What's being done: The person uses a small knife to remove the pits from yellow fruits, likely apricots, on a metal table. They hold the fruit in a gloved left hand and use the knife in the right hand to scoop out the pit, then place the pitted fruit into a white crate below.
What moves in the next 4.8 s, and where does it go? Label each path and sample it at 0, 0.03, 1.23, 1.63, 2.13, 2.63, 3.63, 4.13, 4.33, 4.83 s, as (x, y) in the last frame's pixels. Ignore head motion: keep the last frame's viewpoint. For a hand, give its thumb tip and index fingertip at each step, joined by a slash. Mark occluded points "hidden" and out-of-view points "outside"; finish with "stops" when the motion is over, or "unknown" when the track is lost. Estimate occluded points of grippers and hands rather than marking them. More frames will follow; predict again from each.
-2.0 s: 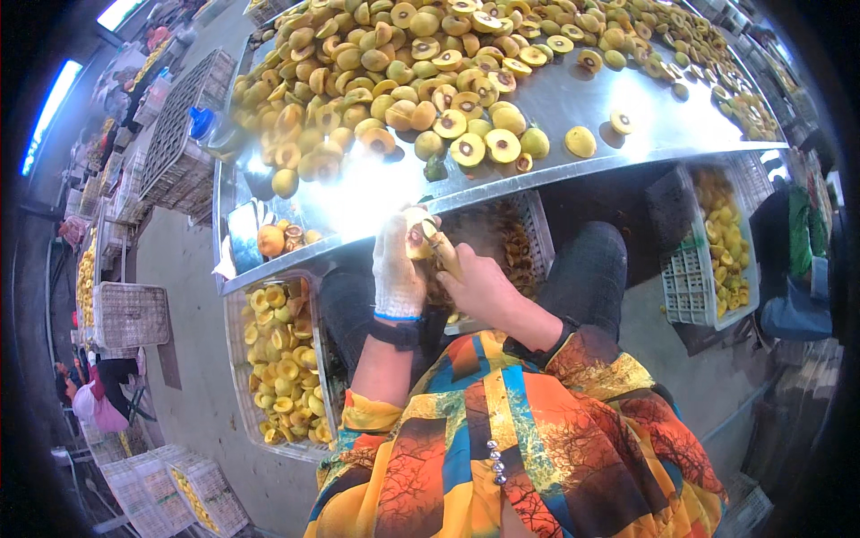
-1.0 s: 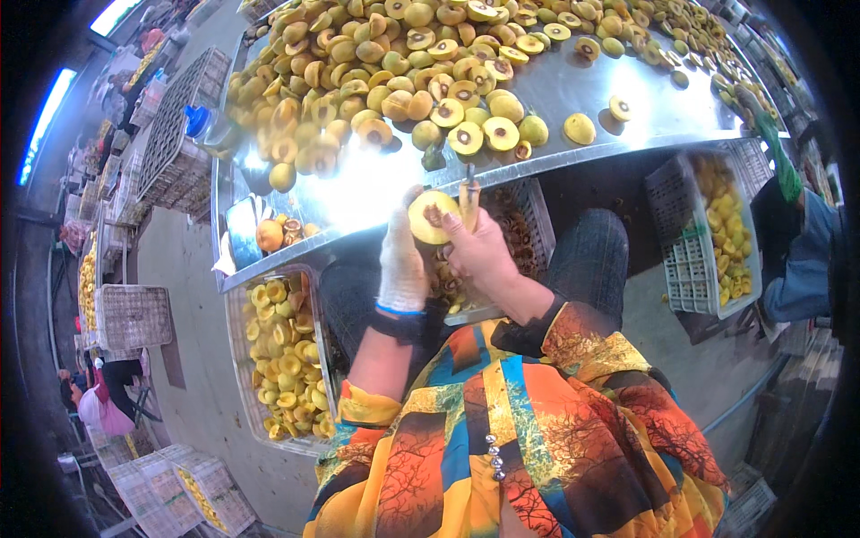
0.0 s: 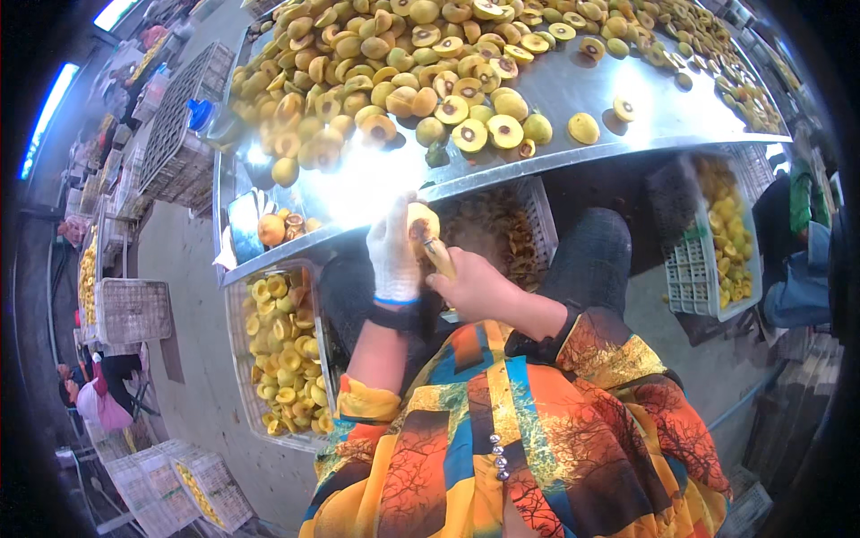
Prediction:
small wooden-handled pitting knife: (438, 256) (437, 257) (472, 273) (482, 260) (473, 272) (443, 245) (438, 245) (435, 268) stops
yellow fruit half: hidden hidden hidden hidden (368, 195) (418, 232) (419, 230) (416, 240) (425, 242) (434, 246)
left hand: (388, 192)/(415, 197) (392, 195)/(413, 200) (289, 234)/(277, 234) (374, 153)/(358, 135) (330, 186)/(371, 178) (382, 215)/(402, 205) (389, 221)/(401, 205) (398, 211)/(423, 214) (399, 212)/(419, 214) (416, 210)/(435, 222)
right hand: (434, 280)/(447, 272) (433, 281)/(445, 275) (475, 298)/(482, 283) (479, 287)/(495, 278) (478, 292)/(487, 278) (443, 269)/(461, 258) (442, 276)/(455, 264) (437, 295)/(447, 279) (432, 299)/(442, 283) (436, 308)/(440, 301)

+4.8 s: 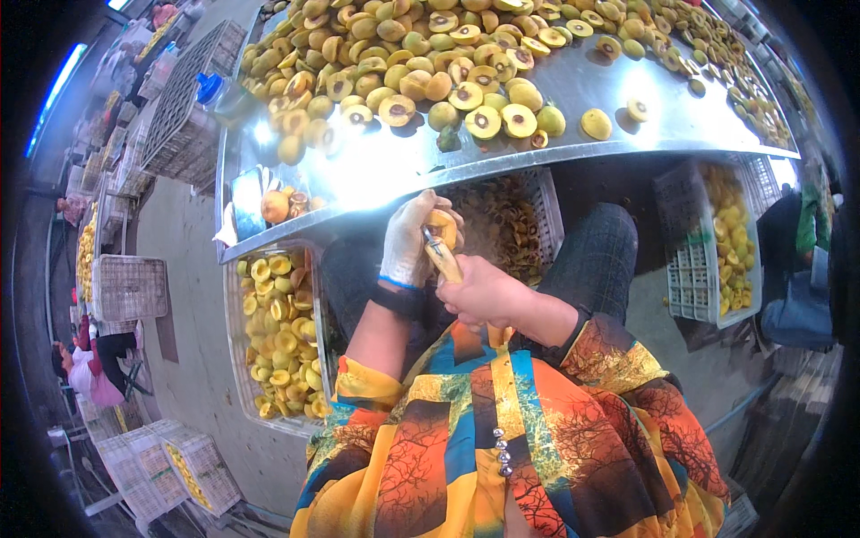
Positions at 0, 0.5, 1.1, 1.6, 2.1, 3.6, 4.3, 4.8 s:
small wooden-handled pitting knife: (442, 257) (436, 251) (468, 246) (498, 244) (497, 198) (469, 236) (463, 255) (456, 247)
yellow fruit half: (482, 122) (482, 122) (482, 122) (487, 116) (476, 213) (445, 215) (448, 227) (450, 218)
left hand: (426, 193)/(444, 206) (409, 185)/(432, 193) (281, 240)/(269, 235) (497, 136)/(490, 112) (484, 226)/(468, 175) (403, 190)/(437, 193) (429, 181)/(454, 204) (433, 183)/(449, 195)
right hand: (441, 293)/(445, 287) (437, 288)/(438, 282) (469, 273)/(481, 260) (507, 266)/(513, 254) (481, 218)/(480, 208) (465, 256)/(490, 247) (464, 277)/(477, 263) (456, 273)/(462, 264)

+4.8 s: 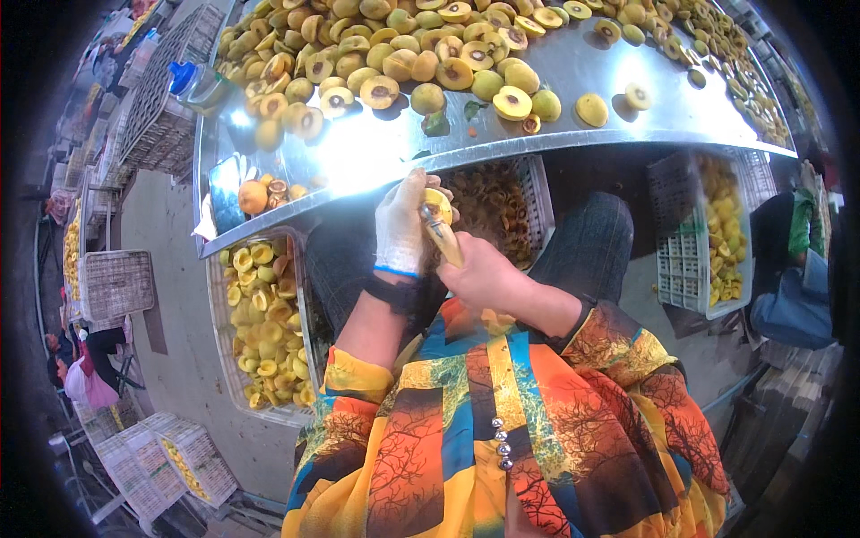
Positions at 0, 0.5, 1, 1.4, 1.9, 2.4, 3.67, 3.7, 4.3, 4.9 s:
small wooden-handled pitting knife: (442, 238) (458, 234) (442, 236) (465, 243) (552, 196) (471, 188) (436, 224) (433, 226) (427, 224) (413, 235)
yellow fruit half: (435, 208) (449, 195) (342, 227) hidden hidden hidden hidden hidden hidden hidden
yellow fruit half: (512, 102) (512, 102) (512, 102) (512, 102) (511, 108) (438, 207) (428, 202) (425, 205) (423, 197) (413, 201)
left hand: (417, 171)/(434, 182) (450, 172)/(458, 178) (315, 199)/(340, 197) (416, 145)/(401, 114) (521, 123)/(509, 91) (395, 178)/(430, 175) (408, 172)/(425, 180) (406, 173)/(422, 180) (397, 157)/(416, 165) (397, 160)/(412, 173)
right hand: (442, 266)/(448, 256) (454, 268)/(458, 262) (446, 270)/(453, 265) (471, 267)/(481, 251) (532, 211)/(533, 202) (449, 205)/(458, 193) (446, 256)/(452, 245) (443, 257)/(448, 246) (425, 260)/(422, 251) (419, 259)/(419, 241)

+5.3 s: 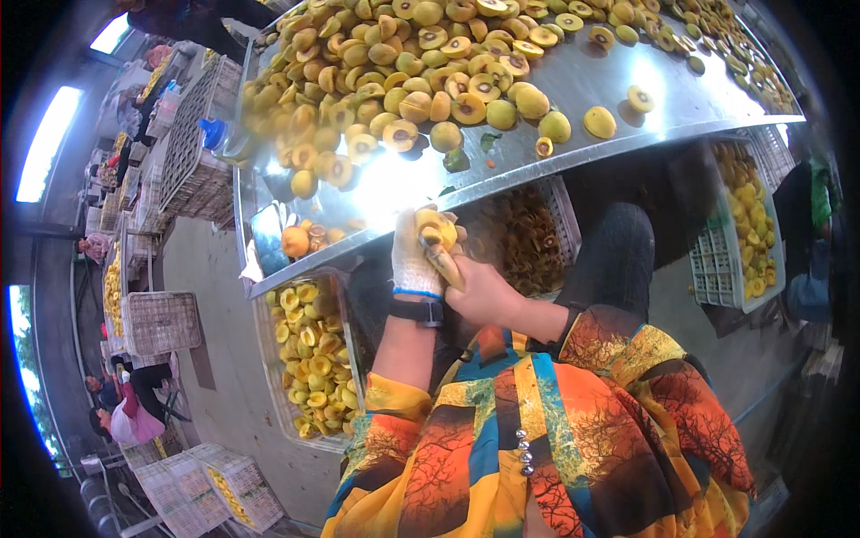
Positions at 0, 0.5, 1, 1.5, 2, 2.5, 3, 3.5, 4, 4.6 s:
small wooden-handled pitting knife: (445, 264) (451, 225) (438, 243) (478, 255) (499, 263) (522, 219) (471, 219) (474, 251) (468, 270) (461, 272)
yellow fruit half: (435, 230) (432, 245) (442, 267) hidden hidden hidden hidden hidden hidden hidden
yellow fruit half: (337, 171) (337, 171) (337, 171) (337, 171) (363, 173) (394, 176) (459, 253) (454, 237) (457, 242) (453, 245)
left hand: (406, 202)/(435, 208) (394, 222)/(425, 216) (412, 246)/(430, 235) (303, 357)/(291, 356) (347, 168)/(328, 151) (409, 190)/(395, 148) (429, 224)/(461, 222) (423, 225)/(436, 215) (440, 214)/(455, 221) (425, 210)/(449, 218)
right hand: (447, 283)/(451, 271) (445, 247)/(459, 236) (453, 258)/(463, 247) (484, 272)/(495, 260) (499, 283)/(514, 270) (502, 241)/(516, 219) (461, 241)/(476, 220) (479, 277)/(496, 267) (474, 293)/(485, 279) (460, 302)/(462, 297)

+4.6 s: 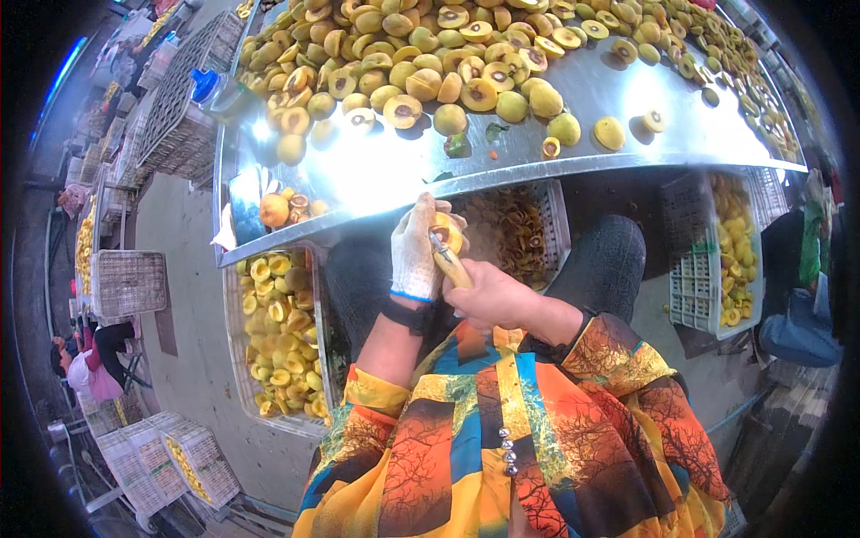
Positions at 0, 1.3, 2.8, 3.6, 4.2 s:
small wooden-handled pitting knife: (450, 264) (480, 198) (470, 225) (453, 226) (449, 250)
yellow fruit half: (360, 121) (448, 210) (430, 249) (442, 254) (421, 241)
left hand: (421, 193)/(444, 204) (448, 235)/(438, 170) (406, 189)/(449, 222) (424, 203)/(441, 216) (370, 201)/(424, 215)
right hand: (446, 295)/(448, 291) (466, 211)/(462, 202) (446, 257)/(463, 237) (447, 249)/(455, 233) (454, 276)/(473, 264)

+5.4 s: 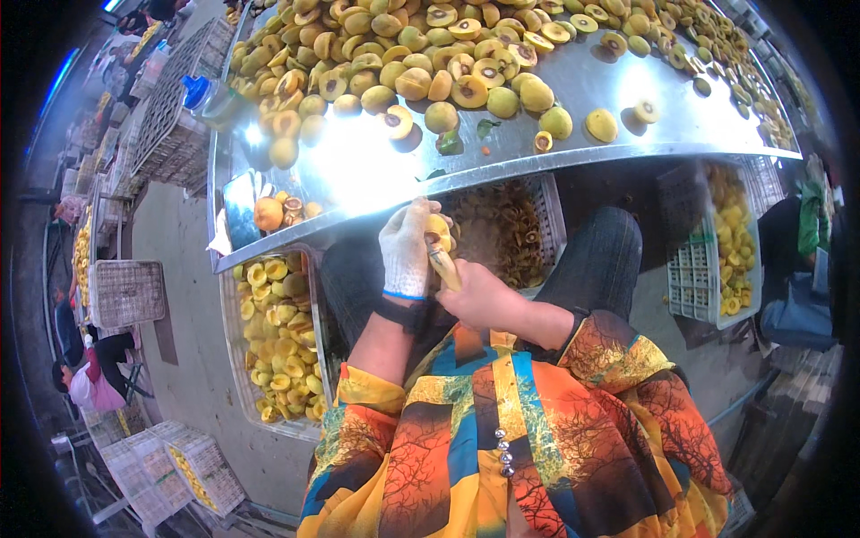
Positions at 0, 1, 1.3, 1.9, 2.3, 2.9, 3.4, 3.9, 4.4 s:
small wooden-handled pitting knife: (443, 265) (463, 257) (514, 203) (470, 222) (460, 246) (444, 243) (439, 262) (437, 266) (438, 259)
orange-yellow fruit half: (396, 122) (395, 123) (427, 140) (448, 224) (435, 244) (423, 233) (428, 247) (427, 234) (424, 228)
left hand: (419, 200)/(437, 211) (401, 138)/(383, 112) (429, 165)/(428, 125) (430, 214)/(450, 212) (417, 216)/(437, 216) (394, 219)/(408, 204) (402, 215)/(424, 214) (407, 206)/(422, 212) (393, 201)/(414, 206)
right hand: (440, 293)/(445, 287) (469, 279)/(479, 263) (498, 220)/(497, 208) (456, 241)/(461, 216) (450, 269)/(459, 252) (445, 273)/(466, 263) (447, 288)/(460, 276) (439, 290)/(448, 279) (442, 297)/(442, 296)

